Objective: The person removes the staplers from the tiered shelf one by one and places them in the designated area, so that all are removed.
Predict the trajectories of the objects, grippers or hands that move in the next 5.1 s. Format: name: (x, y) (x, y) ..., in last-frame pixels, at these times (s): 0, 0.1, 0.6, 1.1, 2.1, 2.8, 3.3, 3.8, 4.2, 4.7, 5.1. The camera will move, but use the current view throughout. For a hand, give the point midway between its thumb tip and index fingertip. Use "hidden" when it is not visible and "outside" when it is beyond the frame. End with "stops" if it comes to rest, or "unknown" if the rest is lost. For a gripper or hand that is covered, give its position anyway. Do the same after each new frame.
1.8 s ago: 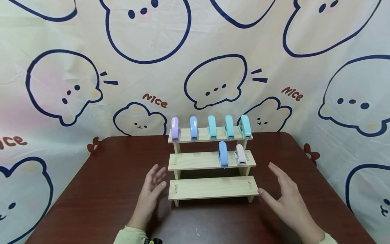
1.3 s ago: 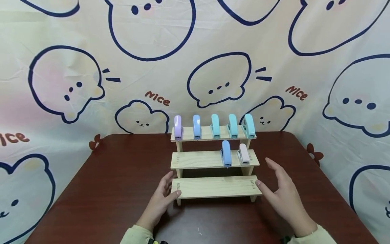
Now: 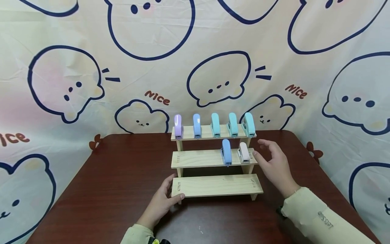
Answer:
teal mini stapler: (249, 125) (249, 125) (249, 125) (248, 125) (247, 124) (251, 126) (257, 127) (263, 129) (267, 133) (271, 142) (271, 148)
right hand: (252, 146) (252, 145) (255, 138) (249, 132) (244, 127) (248, 128) (255, 128) (261, 131) (265, 136) (268, 144) (269, 150)

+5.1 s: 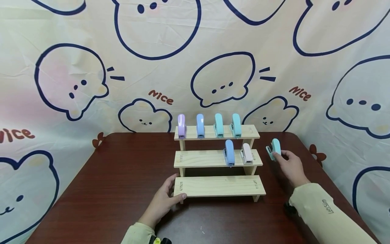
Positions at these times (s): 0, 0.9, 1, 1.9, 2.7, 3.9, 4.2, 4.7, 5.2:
teal mini stapler: (274, 150) (276, 158) (275, 159) (269, 161) stops
right hand: (272, 152) (274, 160) (274, 161) (279, 162) (280, 162) (273, 144) (262, 140) (250, 138) (239, 130)

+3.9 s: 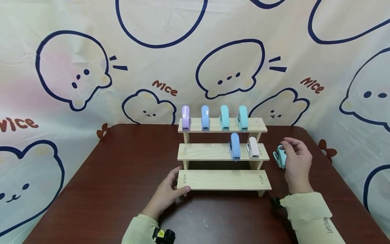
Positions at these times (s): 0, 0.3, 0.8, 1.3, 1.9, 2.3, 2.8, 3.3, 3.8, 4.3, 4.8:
teal mini stapler: (243, 118) (243, 118) (243, 118) (243, 118) (243, 117) (243, 118) (245, 118) (251, 118) (257, 120) (263, 124) (275, 126)
right hand: (281, 139) (270, 135) (257, 132) (245, 124) (239, 121) (239, 123) (241, 122) (247, 121) (253, 124) (260, 127) (272, 129)

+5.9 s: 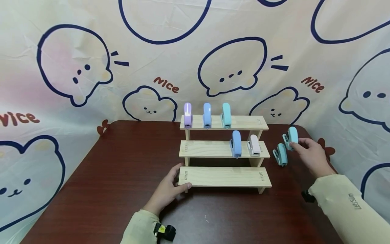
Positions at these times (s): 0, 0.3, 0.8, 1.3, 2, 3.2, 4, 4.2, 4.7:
teal mini stapler: (291, 138) (292, 142) (290, 150) (290, 154) stops
right hand: (290, 141) (291, 145) (288, 152) (288, 156) (289, 157) (288, 157) (292, 157) stops

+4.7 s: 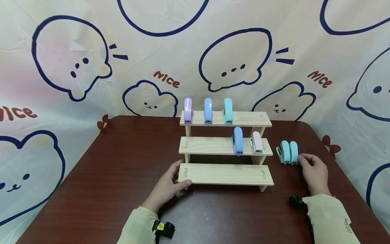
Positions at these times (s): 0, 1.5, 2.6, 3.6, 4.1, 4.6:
right hand: (296, 155) (284, 132) (234, 116) (225, 115) (225, 114) (228, 114)

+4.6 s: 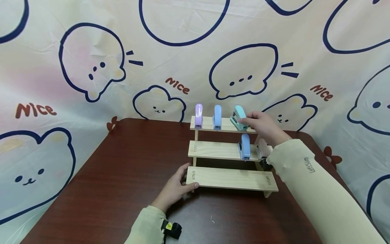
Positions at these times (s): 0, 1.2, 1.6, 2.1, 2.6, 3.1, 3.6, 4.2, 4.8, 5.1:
teal mini stapler: (239, 118) (261, 120) (267, 121) (279, 125) (292, 131) (300, 139) (306, 145) (307, 153) (305, 158) (305, 160)
right hand: (236, 120) (258, 121) (265, 123) (277, 126) (289, 133) (297, 140) (303, 146) (307, 153) (304, 160) (303, 162)

